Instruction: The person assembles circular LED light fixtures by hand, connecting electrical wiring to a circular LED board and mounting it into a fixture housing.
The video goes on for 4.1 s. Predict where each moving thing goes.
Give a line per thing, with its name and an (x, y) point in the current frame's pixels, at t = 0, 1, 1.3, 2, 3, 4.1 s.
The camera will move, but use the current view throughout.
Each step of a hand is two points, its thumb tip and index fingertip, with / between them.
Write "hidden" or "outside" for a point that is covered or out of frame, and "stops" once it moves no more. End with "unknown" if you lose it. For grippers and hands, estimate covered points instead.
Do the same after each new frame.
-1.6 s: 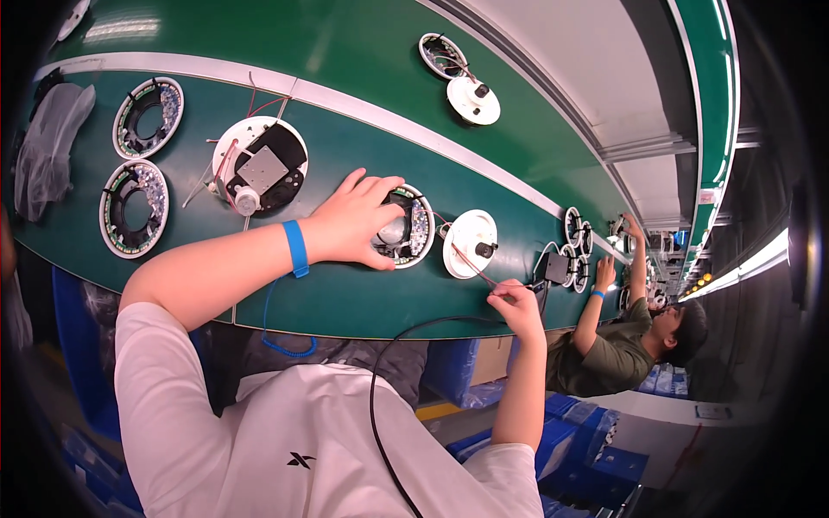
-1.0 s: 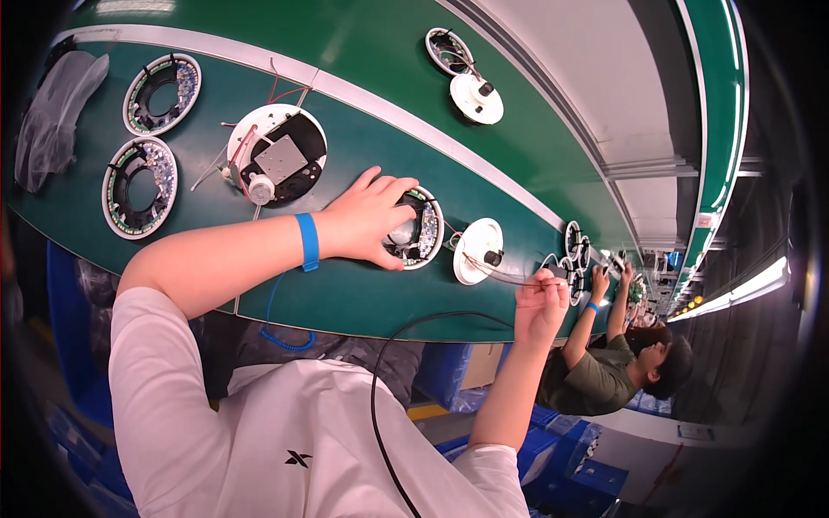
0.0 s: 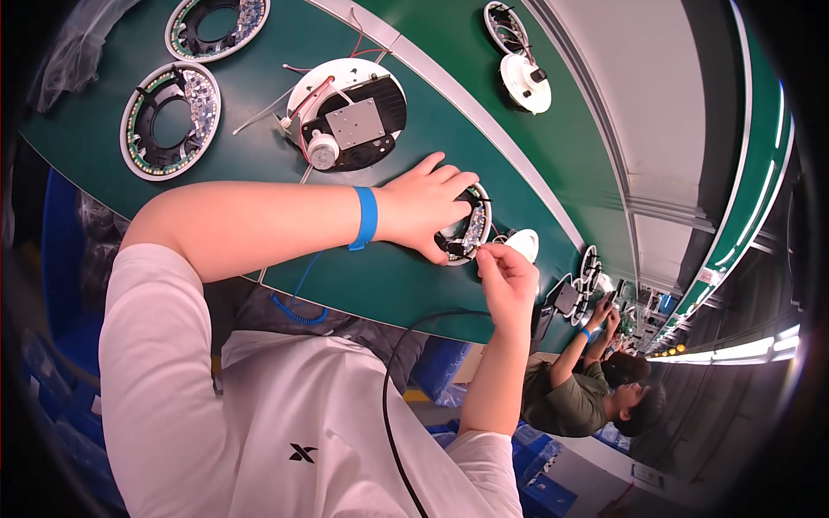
LED ring board in white rim: (461, 224) (465, 226) (463, 225) (465, 231) (457, 216) (458, 203)
white disc with motor and wires: (519, 249) (508, 269) (508, 269) (508, 269) (508, 253) (513, 253)
left hand: (438, 256)/(455, 209) (446, 257)/(458, 211) (444, 256)/(456, 211) (444, 262)/(459, 216) (426, 246)/(444, 202) (427, 268)/(481, 254)
right hand: (477, 252)/(474, 250) (488, 220)/(490, 226) (486, 219)/(488, 226) (487, 224)/(497, 230) (497, 291)/(496, 286) (493, 286)/(496, 289)

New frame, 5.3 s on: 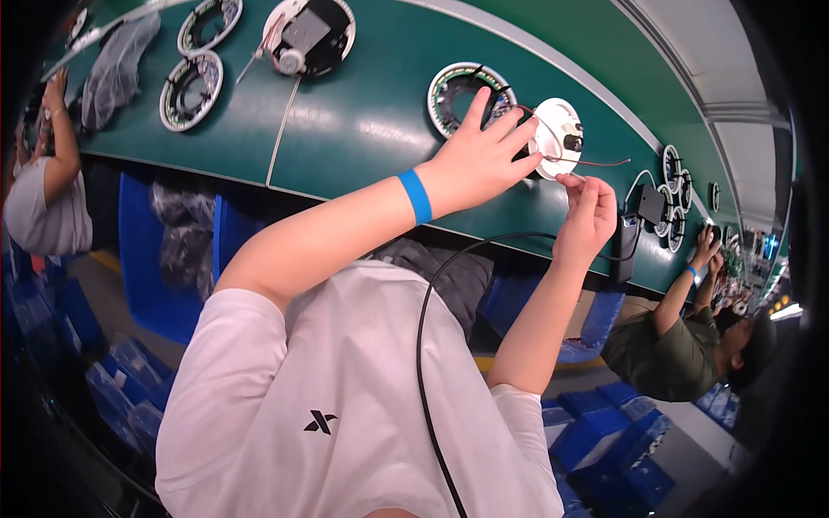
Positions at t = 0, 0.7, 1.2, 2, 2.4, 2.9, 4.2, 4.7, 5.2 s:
LED ring board in white rim: (470, 102) (474, 97) (474, 97) (474, 97) (474, 97) (474, 97) (474, 97) (487, 109) (500, 134)
white disc with motor and wires: (554, 137) (565, 145) (564, 143) (557, 130) (562, 125) (554, 110) (561, 97) (562, 109) (559, 110)
left hand: (511, 169)/(532, 155) (547, 179)/(539, 143) (550, 180)/(543, 145) (548, 173)/(546, 164) (540, 170)/(542, 165) (503, 135)/(503, 131) (492, 141)/(496, 133) (472, 152)/(496, 86) (484, 171)/(502, 103)
right hand: (588, 182)/(580, 177) (601, 185)/(592, 180) (609, 193)/(601, 188) (594, 209)/(591, 204) (563, 178)/(560, 163) (509, 141)/(503, 137) (506, 148)/(506, 149) (525, 146)/(525, 154) (547, 163)/(543, 169)

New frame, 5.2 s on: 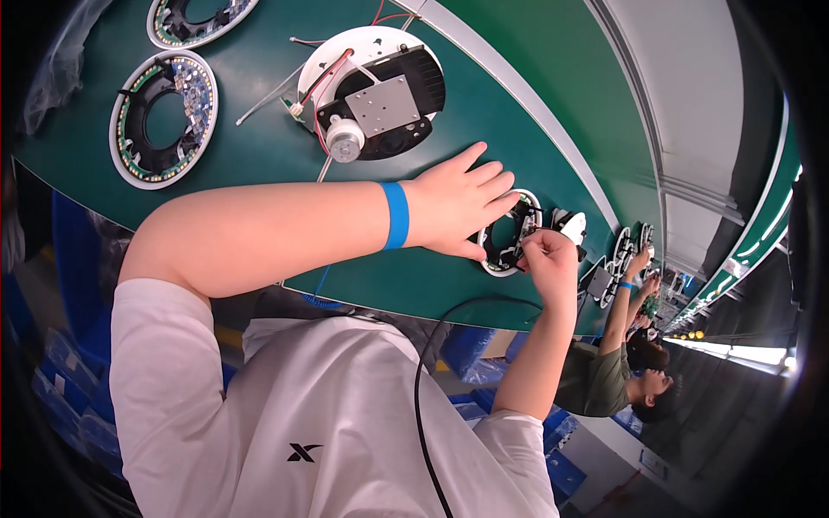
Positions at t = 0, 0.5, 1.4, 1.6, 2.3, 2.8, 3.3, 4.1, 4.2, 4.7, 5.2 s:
left hand: (479, 251)/(513, 192) (484, 250)/(517, 196) (467, 243)/(503, 189) (462, 239)/(499, 183) (456, 231)/(494, 176) (464, 232)/(499, 178) (468, 239)/(504, 184) (480, 243)/(513, 188) stops
right hand: (528, 243)/(523, 247) (531, 245)/(529, 253) (541, 279)/(542, 284) (572, 295)/(569, 297) (520, 302)/(520, 302) (531, 298)/(538, 297) (526, 272)/(532, 269) (528, 245)/(532, 243) (527, 245)/(533, 242) (527, 246)/(545, 243) (526, 247)/(542, 240)

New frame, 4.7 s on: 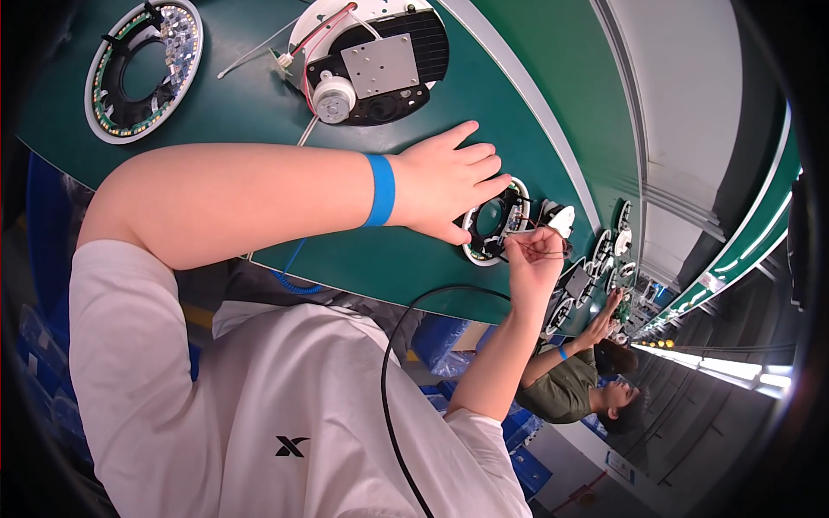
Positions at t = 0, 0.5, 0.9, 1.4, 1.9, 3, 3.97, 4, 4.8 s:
LED ring board in white rim: (496, 221) (497, 222) (499, 223) (498, 225) (501, 217) (554, 180) (605, 103) stops
white disc with motor and wires: (558, 225) (560, 226) (562, 227) (559, 229) (557, 233) (533, 162) (572, 103) (574, 103) (544, 14)
left hand: (464, 230)/(501, 177) (466, 231)/(504, 179) (468, 231)/(507, 178) (468, 235)/(506, 182) (452, 219)/(498, 166) (463, 175)/(509, 95) (492, 130)/(507, 82) (486, 142)/(502, 93) (162, 96)/(108, 73)
right hand: (510, 238)/(529, 236) (509, 239)/(525, 233) (509, 238)/(522, 243) (509, 237)/(521, 247) (497, 223)/(502, 235) (499, 162)/(557, 170) (550, 116)/(593, 134) (551, 117)/(592, 133) (431, 86)/(438, 71)

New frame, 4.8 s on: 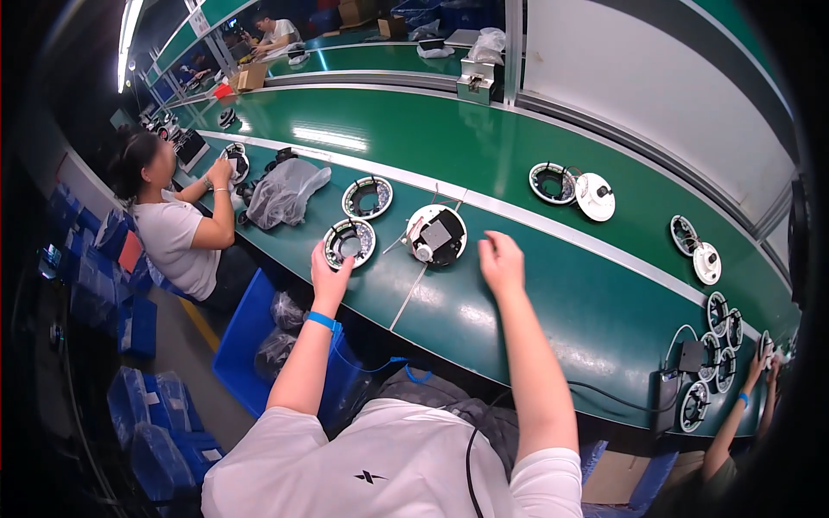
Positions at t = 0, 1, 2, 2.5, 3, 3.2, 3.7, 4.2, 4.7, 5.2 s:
white disc with motor and wires: (437, 234) (473, 263) (470, 263) (498, 255) (605, 285) (614, 301) (573, 322) (581, 330) (591, 337) (590, 338)
LED ring board in white rim: (348, 243) (359, 245) (359, 245) (364, 245) (447, 267) (491, 285) (499, 287) (503, 286) (506, 293) (507, 293)
left hand: (351, 259)/(321, 241) (447, 290)/(451, 263) (442, 269)/(439, 233) (370, 273)/(347, 247) (429, 304)/(428, 266) (465, 320)/(475, 281) (482, 322)/(512, 271) (485, 320)/(529, 271) (497, 326)/(539, 276) unknown
right hand: (485, 242)/(488, 233) (499, 260)/(492, 257) (482, 266)/(482, 253) (515, 265)/(516, 255) (599, 305)/(608, 302) (601, 324)/(614, 322) (577, 360)/(574, 352) (638, 338)/(639, 330) (604, 312)/(608, 317) (613, 314)/(610, 322)

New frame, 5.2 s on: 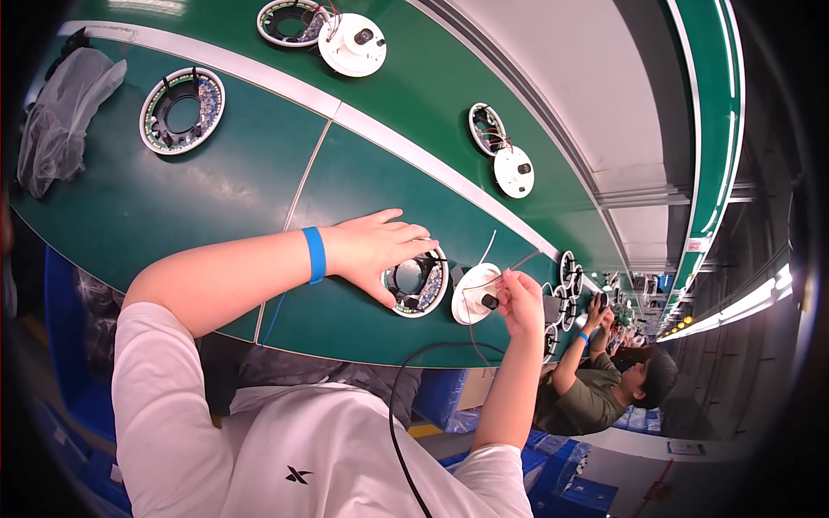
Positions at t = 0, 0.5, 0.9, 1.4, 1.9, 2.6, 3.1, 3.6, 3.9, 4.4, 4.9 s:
LED ring board in white rim: (412, 276) (413, 276) (415, 284) (417, 295) (419, 303) (420, 300) (427, 303) (420, 292) (419, 284) (414, 288) (411, 292)
right hand: (503, 273)/(499, 281) (509, 273)/(504, 275) (492, 277)/(486, 280) (444, 281)/(445, 283) (450, 286)/(457, 288) (448, 281)/(453, 283) (454, 287)/(476, 276) (502, 315)/(499, 302) (509, 340)/(507, 337) (520, 272)/(509, 274) (539, 260)/(542, 250)

